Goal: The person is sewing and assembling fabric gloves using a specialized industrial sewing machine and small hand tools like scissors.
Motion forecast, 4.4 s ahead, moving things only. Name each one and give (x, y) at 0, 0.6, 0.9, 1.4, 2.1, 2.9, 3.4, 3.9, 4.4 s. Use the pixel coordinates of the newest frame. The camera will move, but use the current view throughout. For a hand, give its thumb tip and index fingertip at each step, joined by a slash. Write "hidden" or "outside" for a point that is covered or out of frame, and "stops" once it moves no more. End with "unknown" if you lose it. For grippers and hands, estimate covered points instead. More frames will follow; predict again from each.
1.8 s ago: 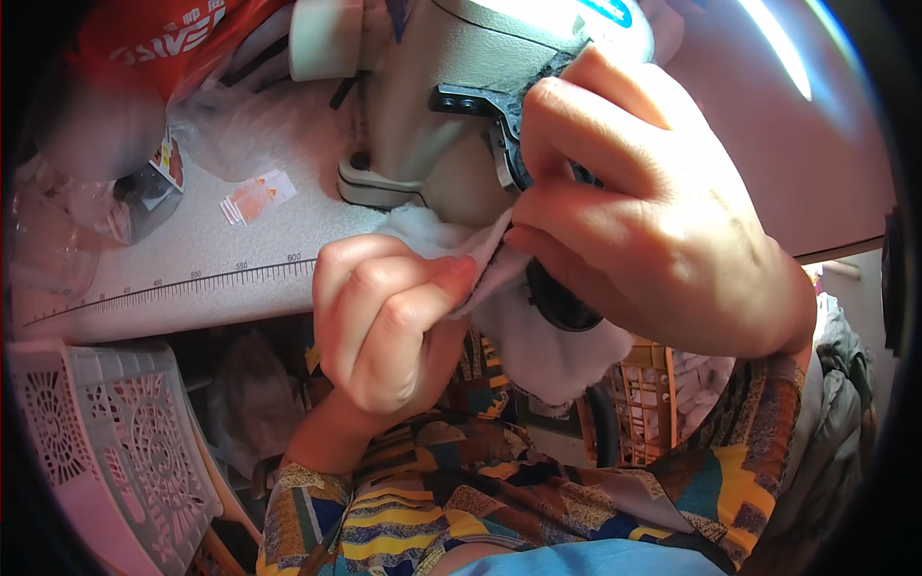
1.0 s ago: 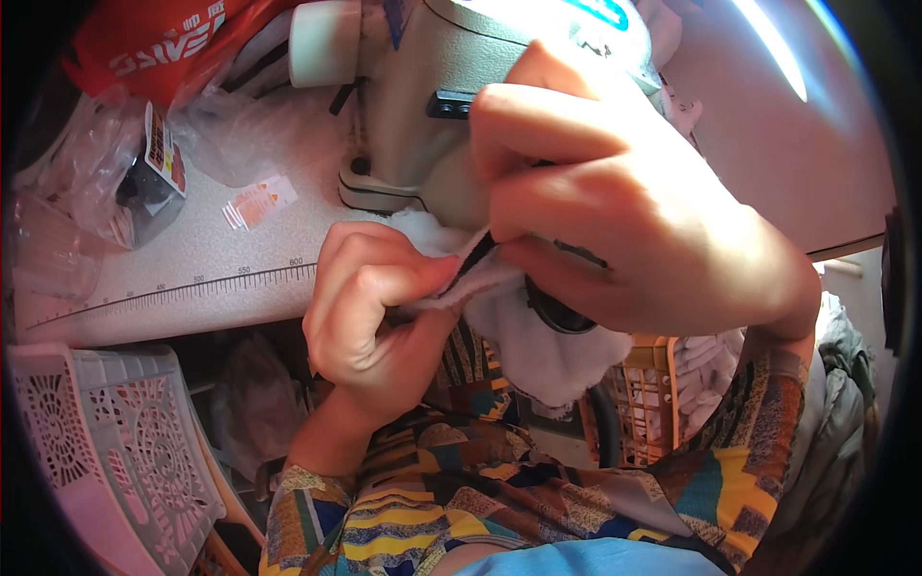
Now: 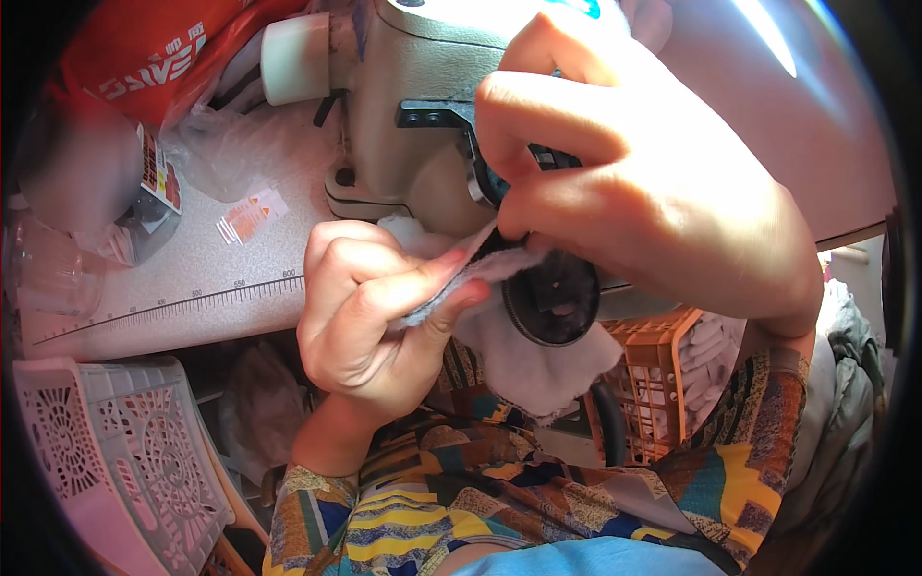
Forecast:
white fleece-lined glove: (501, 328) (501, 326) (473, 315) (500, 328) (504, 344) (544, 364) (458, 412) (494, 405) (479, 396)
left hand: (489, 290)/(458, 256) (479, 283)/(439, 254) (427, 260)/(397, 248) (479, 244)/(464, 226) (477, 250)/(468, 236) (513, 250)/(507, 232) (455, 255)/(470, 230) (502, 263)/(496, 234) (461, 285)/(451, 246)
right hand: (557, 242)/(555, 202) (545, 239)/(544, 203) (625, 205)/(578, 125) (753, 278)/(731, 242) (662, 292)/(584, 206) (564, 244)/(551, 209) (458, 311)/(469, 244) (493, 286)/(497, 254) (515, 277)/(504, 249)

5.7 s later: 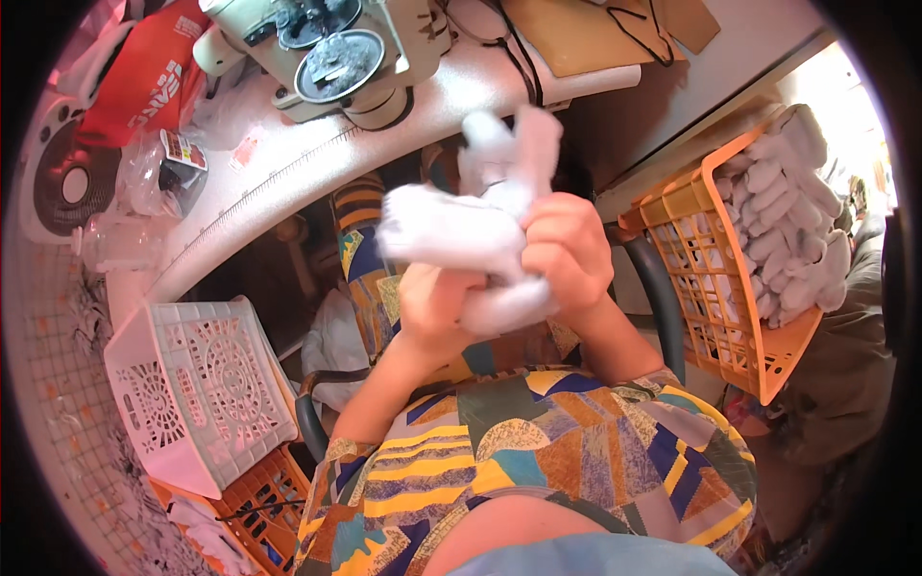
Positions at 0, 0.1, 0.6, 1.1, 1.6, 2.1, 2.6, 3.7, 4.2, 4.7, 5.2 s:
white fleece-lined glove: (487, 228) (495, 227) (511, 250) (509, 253) (545, 251) (536, 248) (546, 216) (526, 240) (524, 231) (504, 251) (416, 264)
left hand: (522, 289)/(487, 274) (493, 282)/(468, 261) (497, 278)/(492, 250) (485, 225)/(502, 187) (515, 222)/(501, 199) (501, 220)/(487, 196) (532, 249)/(509, 224) (490, 194)/(496, 161) (489, 203)/(485, 177) (497, 307)/(492, 225) (362, 240)/(385, 210)
right hand: (509, 279)/(526, 249) (518, 292)/(525, 270) (479, 229)/(477, 146) (532, 249)/(528, 89) (592, 206)/(522, 111) (584, 224)/(521, 97) (540, 178)/(541, 168) (553, 175)/(517, 120) (561, 182)/(520, 116) (504, 277)/(510, 277) (476, 319)/(477, 262)

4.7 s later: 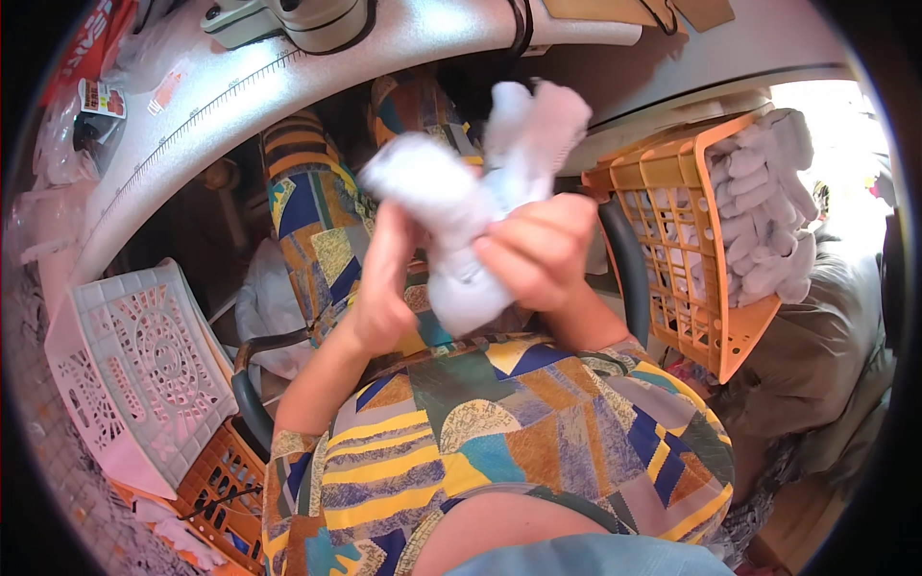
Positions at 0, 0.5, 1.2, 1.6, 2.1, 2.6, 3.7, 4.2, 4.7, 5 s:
white fleece-lined glove: (475, 209) (362, 220) (361, 219) (293, 239) (246, 242) (391, 200) (562, 208) (522, 138) (526, 165) (515, 203)
left hand: (469, 280)/(460, 175) (296, 191)/(327, 151) (309, 246)/(331, 194) (198, 216)/(226, 190) (168, 244)/(199, 188) (300, 225)/(293, 137) (464, 174)/(477, 178) (470, 145)/(471, 112) (476, 140)/(483, 113) (461, 154)/(464, 130)
right hand: (472, 238)/(483, 241) (437, 289)/(441, 220) (654, 95)/(651, 92) (709, 121)/(700, 126) (765, 149)/(783, 131) (403, 248)/(468, 114) (645, 178)/(611, 158) (523, 313)/(524, 207) (601, 254)/(644, 160) (578, 218)/(599, 153)

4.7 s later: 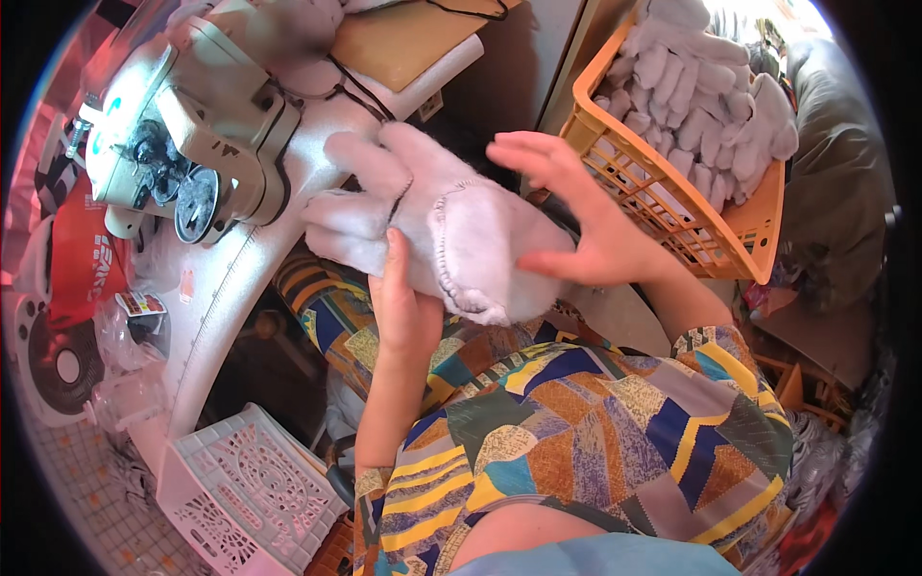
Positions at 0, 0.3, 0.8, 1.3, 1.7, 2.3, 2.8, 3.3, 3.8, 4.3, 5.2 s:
white fleece-lined glove: (439, 223) (439, 260) (383, 308) (383, 308) (400, 286) (344, 270) (306, 278) (308, 290) (309, 290) (317, 285) (310, 282)
small white and orange label: (187, 281) (187, 281) (182, 294) (191, 268) (432, 263) (355, 288) (289, 311) (286, 283) (289, 283) (290, 278) (279, 286)
left hand: (393, 229)/(399, 199) (394, 243)/(396, 219) (191, 305)/(182, 305) (202, 283)/(200, 298) (460, 332)/(431, 308) (334, 302)/(323, 272) (299, 270)/(297, 272) (304, 278)/(297, 269) (300, 278)/(294, 264) (282, 276)/(283, 268) (294, 270)/(295, 268)
right hand: (531, 256)/(500, 162) (493, 240)/(476, 179) (440, 293)/(407, 262) (410, 287)/(396, 263) (437, 243)/(427, 237) (355, 287)/(346, 274) (321, 296)/(312, 282) (311, 268)/(309, 254) (314, 271)/(313, 257) (312, 266)/(317, 252) (309, 271)/(309, 256)

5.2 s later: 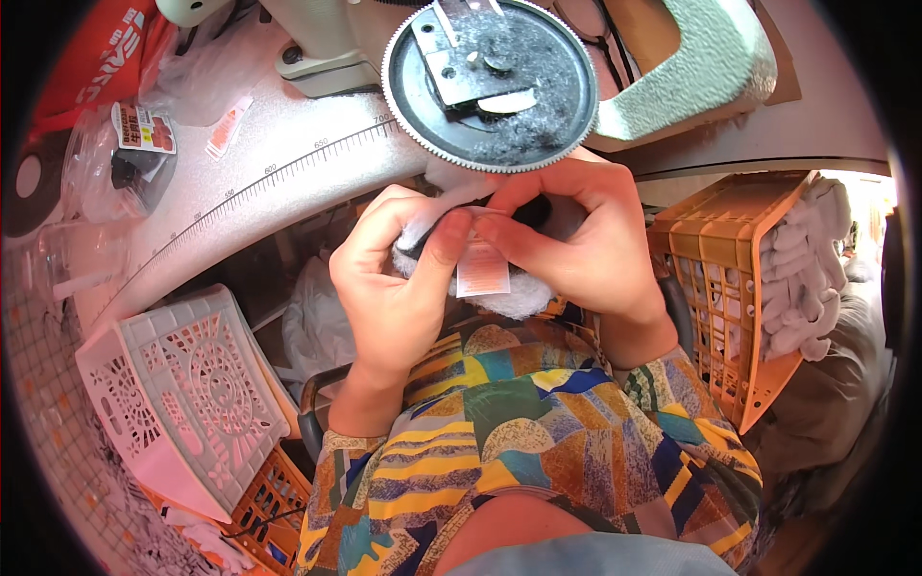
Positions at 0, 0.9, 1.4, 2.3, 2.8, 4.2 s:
white fleece-lined glove: (475, 245) (386, 131) (400, 72) (458, 37) (422, 84) (421, 63)
small white and orange label: (483, 259) (387, 150) hidden hidden hidden hidden
left hand: (466, 219)/(461, 213) (335, 84)/(331, 87) (349, 64)/(350, 70) (334, 75)/(366, 78) (391, 131)/(388, 94) (398, 67)/(381, 56)
right hand: (490, 237)/(500, 218) (505, 55)/(493, 38) (522, 30)/outside (539, 12)/(514, 13) (487, 145)/(483, 106) (531, 31)/outside

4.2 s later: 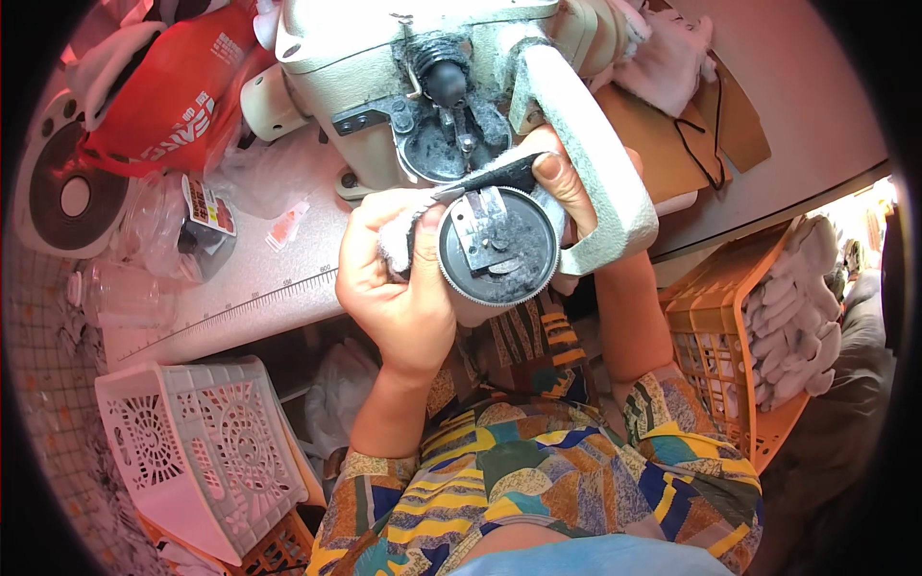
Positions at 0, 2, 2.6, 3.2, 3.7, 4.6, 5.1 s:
white fleece-lined glove: (447, 199) (487, 338) (510, 349) (836, 343) (819, 311) hidden hidden
small white and orange label: hidden (498, 326) (521, 349) hidden hidden hidden hidden
white fleece-lined glove: hidden hidden hidden hidden (659, 57) (732, 128) (549, 330)
left hand: (433, 210)/(421, 202) (469, 309)/(467, 310) (490, 332)/(485, 325) (495, 318)/(506, 312) (504, 335)/(501, 325) (524, 343)/(527, 328) (517, 318)/(504, 277)
right hand: (522, 178)/(516, 143) (488, 342)/(502, 322) (520, 342)/(520, 338) (818, 338)/(824, 339) (735, 309)/(728, 302) (768, 165)/(772, 115) (581, 352)/(584, 280)

